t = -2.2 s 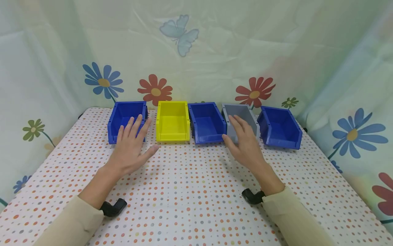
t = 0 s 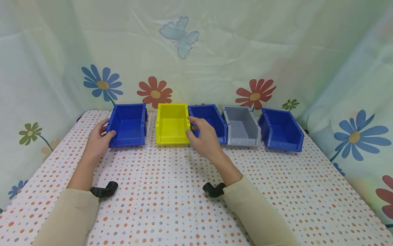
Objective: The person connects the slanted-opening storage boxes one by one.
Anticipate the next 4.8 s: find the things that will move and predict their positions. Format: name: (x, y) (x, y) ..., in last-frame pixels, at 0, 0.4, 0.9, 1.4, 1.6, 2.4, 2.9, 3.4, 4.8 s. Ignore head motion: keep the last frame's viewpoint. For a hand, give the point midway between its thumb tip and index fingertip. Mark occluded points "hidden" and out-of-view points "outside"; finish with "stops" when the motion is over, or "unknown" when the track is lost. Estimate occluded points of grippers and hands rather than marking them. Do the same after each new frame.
yellow storage box: (173, 124) (173, 124) (173, 124) (173, 124) (171, 123) (168, 122) (167, 117) (167, 115) (165, 114)
right hand: (196, 124) (191, 124) (189, 120) (190, 117) (190, 118) (193, 119) (193, 115) (194, 113) (190, 109)

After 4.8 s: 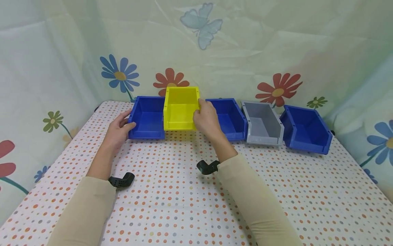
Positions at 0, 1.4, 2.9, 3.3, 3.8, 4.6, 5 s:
yellow storage box: (182, 109) (184, 108) (184, 113) (185, 114) (185, 116) stops
right hand: (207, 104) (171, 112) (171, 116) (171, 118) (172, 119) (172, 121) (175, 117)

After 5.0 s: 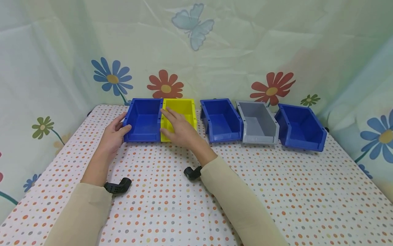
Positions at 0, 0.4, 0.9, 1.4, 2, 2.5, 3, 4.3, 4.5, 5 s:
blue storage box: (222, 120) (222, 120) (222, 120) (222, 120) (222, 120) (222, 120) (219, 120) (217, 119) (218, 115) (221, 110)
right hand: (169, 119) (176, 112) (184, 110) (203, 105) (223, 106) (231, 108) (228, 112) (240, 116) (241, 113) (245, 108)

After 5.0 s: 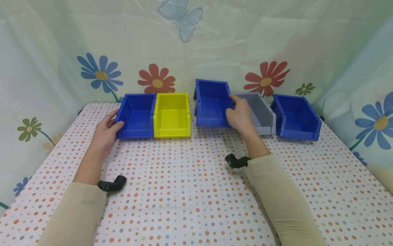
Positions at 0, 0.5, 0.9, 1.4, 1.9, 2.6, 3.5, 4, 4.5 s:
right hand: (240, 101) (238, 100) (236, 101) (234, 100) (230, 97) (215, 96) (202, 102) (198, 106) (197, 107)

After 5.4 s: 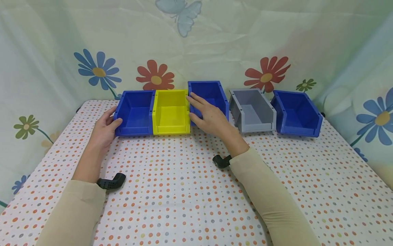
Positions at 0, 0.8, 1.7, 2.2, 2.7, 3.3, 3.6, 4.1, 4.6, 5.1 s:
blue storage box: (208, 103) (207, 104) (207, 107) (207, 108) (207, 112) stops
right hand: (196, 106) (196, 107) (196, 109) (196, 111) (196, 113) (196, 116) (203, 113) (218, 105) (233, 100) (248, 97)

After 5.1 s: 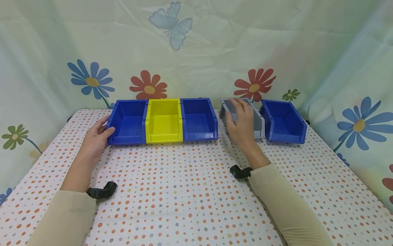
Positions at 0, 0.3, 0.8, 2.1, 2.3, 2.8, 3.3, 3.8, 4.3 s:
gray storage box: (243, 119) (243, 119) (243, 119) (240, 117) (240, 114) (238, 110) (236, 107) stops
right hand: (237, 105) (244, 104) (254, 104) (267, 111) (268, 110) (268, 107) (265, 104) (264, 104) (263, 102)

